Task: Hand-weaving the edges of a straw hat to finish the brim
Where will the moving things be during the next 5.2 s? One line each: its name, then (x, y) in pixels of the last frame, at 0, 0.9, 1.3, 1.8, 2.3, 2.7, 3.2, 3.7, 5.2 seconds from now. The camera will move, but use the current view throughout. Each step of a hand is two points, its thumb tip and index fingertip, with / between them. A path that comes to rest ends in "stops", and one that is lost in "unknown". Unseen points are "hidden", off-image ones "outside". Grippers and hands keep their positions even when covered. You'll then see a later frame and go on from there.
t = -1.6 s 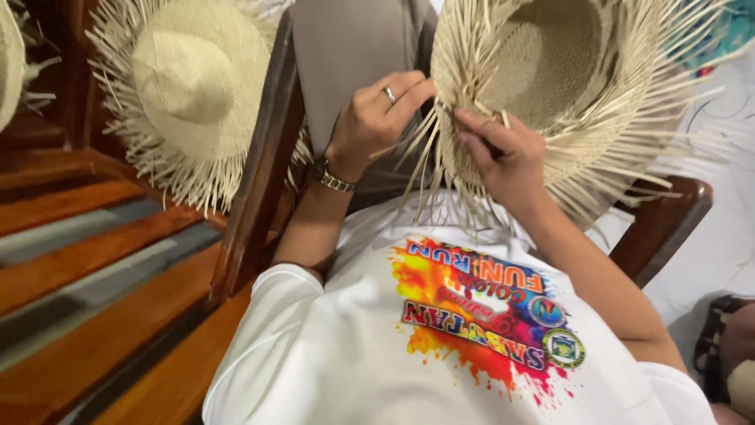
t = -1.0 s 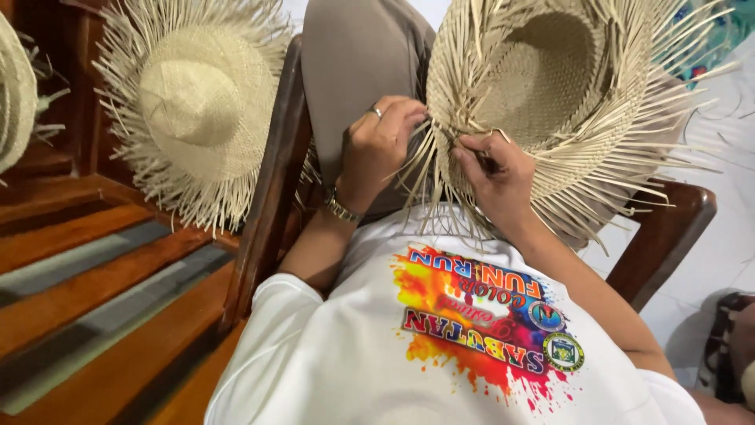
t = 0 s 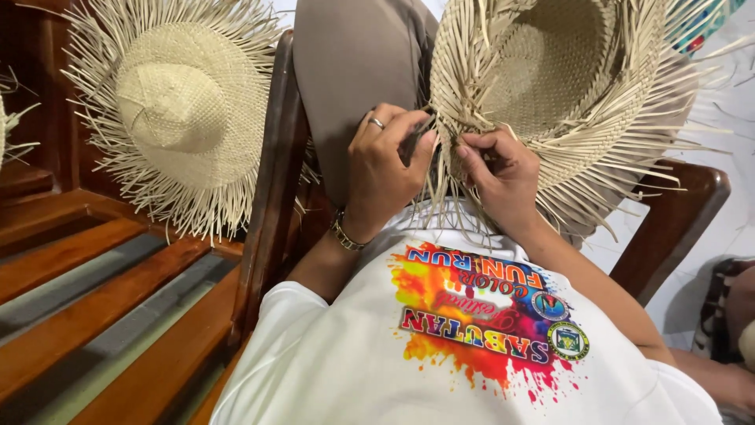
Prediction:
fringed woven straw hat: (557, 80) (557, 89) (554, 88) (552, 92) (553, 97) (551, 102) (548, 105) (546, 106) (542, 104)
thin metal weaving needle: (453, 135) (464, 150) (482, 165) (508, 173) (537, 152) (470, 148) (468, 142) (466, 143) (454, 137)
left hand: (435, 130)/(427, 120) (436, 127)/(442, 126) (437, 125)/(442, 123) (436, 118)/(440, 115) (448, 126)/(443, 116) (445, 141)/(439, 116) (444, 141)/(437, 118) (444, 137)/(438, 119) (433, 133)/(440, 127)
right hand: (462, 147)/(468, 141) (472, 163)/(471, 152) (496, 186)/(489, 170) (510, 188)/(512, 164) (525, 159)/(527, 150) (490, 170)/(478, 154) (493, 165)/(479, 152) (486, 159)/(479, 149) (475, 149)/(466, 143)

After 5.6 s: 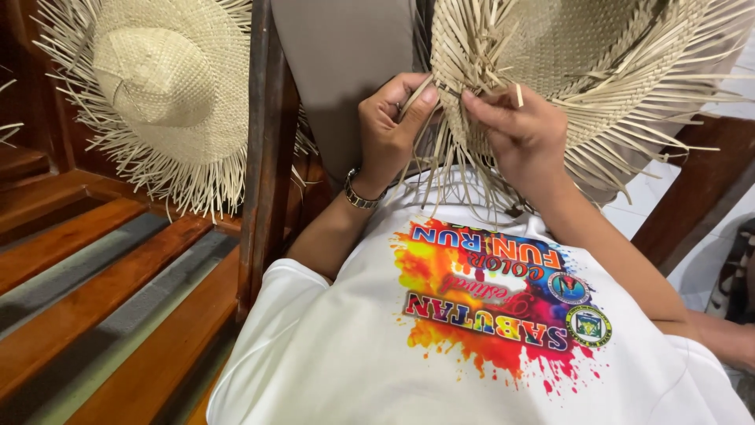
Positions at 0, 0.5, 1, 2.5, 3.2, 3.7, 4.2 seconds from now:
fringed woven straw hat: (564, 50) (568, 46) (567, 42) (578, 36) stops
thin metal weaving needle: (454, 93) (453, 90) (453, 91) (458, 80) (463, 80) stops
left hand: (433, 91)/(439, 88) (438, 93)/(439, 93) (416, 83)/(418, 87) (421, 77)/(424, 65) (419, 74)/(421, 80) stops
right hand: (482, 113)/(468, 104) (469, 98)/(461, 84) (468, 99)/(468, 96) (466, 94)/(474, 87) (468, 95)/(479, 85) stops

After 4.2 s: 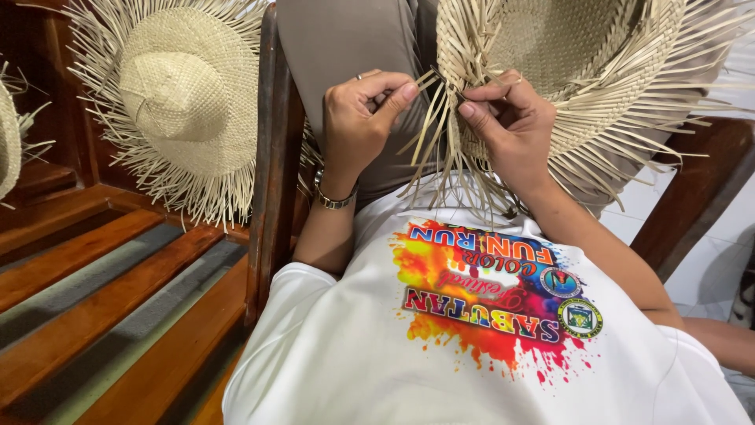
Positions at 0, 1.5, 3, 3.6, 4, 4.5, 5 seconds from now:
thin metal weaving needle: (455, 92) (451, 99) (449, 97) (451, 111) (464, 122) (479, 128) (501, 136)
left hand: (415, 85)/(416, 94) (426, 79)/(428, 83) (417, 103)/(409, 107) (432, 95)/(441, 99) (440, 94)/(444, 97) (447, 102)/(447, 99) (441, 91)/(445, 95)
right hand: (461, 104)/(469, 94) (456, 109)/(463, 103) (455, 107)/(461, 97) (464, 118)/(458, 112) (478, 135)/(471, 131) (493, 134)/(486, 131) (516, 150)/(511, 146)

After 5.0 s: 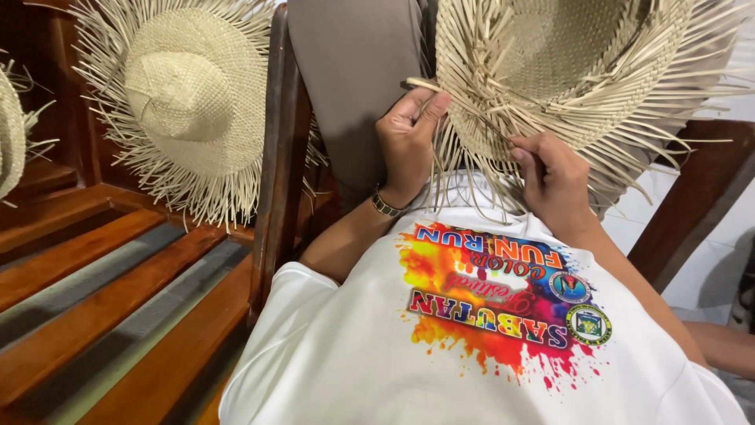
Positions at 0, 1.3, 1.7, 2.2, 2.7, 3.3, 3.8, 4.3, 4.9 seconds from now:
thin metal weaving needle: (503, 136) (537, 145) (537, 116) (484, 95) (492, 87) (473, 111) (473, 112) (466, 109) (461, 106)
left hand: (444, 90)/(448, 94) (443, 96)/(438, 83) (438, 94)/(441, 87) (440, 107)/(438, 89) (450, 107)/(442, 106) (441, 107)/(443, 99) stops
right hand: (518, 149)/(512, 146) (532, 167)/(526, 161) (531, 130)/(536, 121) (459, 128)/(481, 110) (467, 101)/(482, 113) (501, 138)/(478, 125) (505, 136)/(479, 125) (493, 124)/(474, 119) (512, 141)/(472, 112)

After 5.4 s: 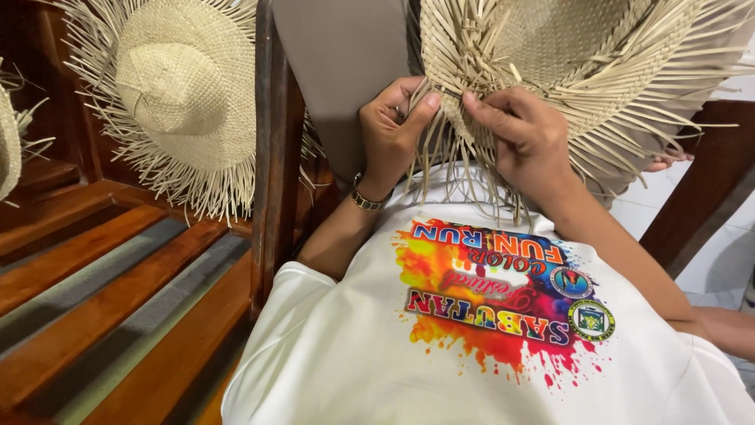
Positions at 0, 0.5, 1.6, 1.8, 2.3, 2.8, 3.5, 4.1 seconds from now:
fringed woven straw hat: (559, 45) (561, 44) (564, 36) stops
thin metal weaving needle: (455, 93) (454, 92) (443, 79) (442, 77) (449, 77) stops
left hand: (436, 97)/(437, 91) (428, 94)/(437, 91) (402, 93)/(427, 77) (400, 81)/(427, 78) (416, 112)/(419, 115) (423, 74)/(422, 78) (428, 64)/(425, 61) (424, 63)/(420, 56)
right hand: (498, 113)/(464, 103) (488, 104)/(468, 102) (496, 101)/(457, 79) (494, 102)/(456, 80) (478, 95)/(461, 75) (469, 94)/(460, 72) (472, 97)/(460, 75) (476, 95)/(461, 75)

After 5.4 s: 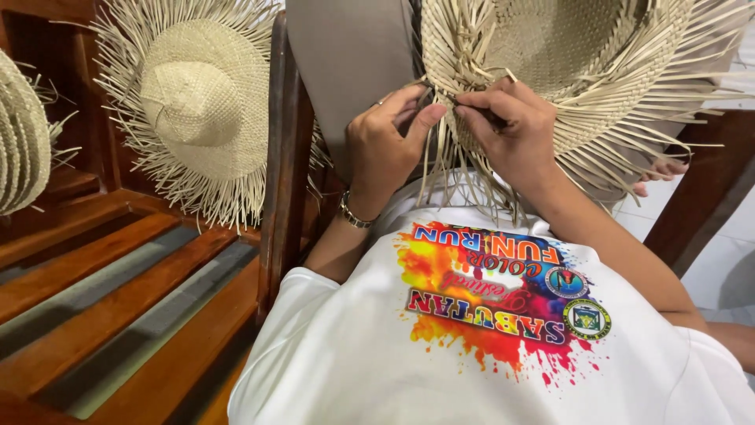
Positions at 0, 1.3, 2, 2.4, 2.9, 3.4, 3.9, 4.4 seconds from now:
fringed woven straw hat: (552, 53) (560, 55) (560, 55) (564, 55) (562, 57) (561, 71) (559, 64) (560, 60)
thin metal weaving needle: (448, 99) (486, 123) (518, 141) (519, 142) (554, 92) (537, 86) (488, 64) (483, 65)
left hand: (443, 109)/(426, 91) (437, 93)/(442, 91) (437, 85)/(443, 81) (445, 76)/(448, 86) (449, 83)/(441, 110) (431, 82)/(433, 58) (431, 83)/(434, 65) (426, 67)/(431, 82)
right hand: (458, 108)/(461, 95) (496, 132)/(493, 125) (518, 148)/(521, 144) (514, 144)/(517, 142) (536, 114)/(529, 89) (527, 111)/(523, 103) (467, 90)/(481, 101) (463, 95)/(476, 108)

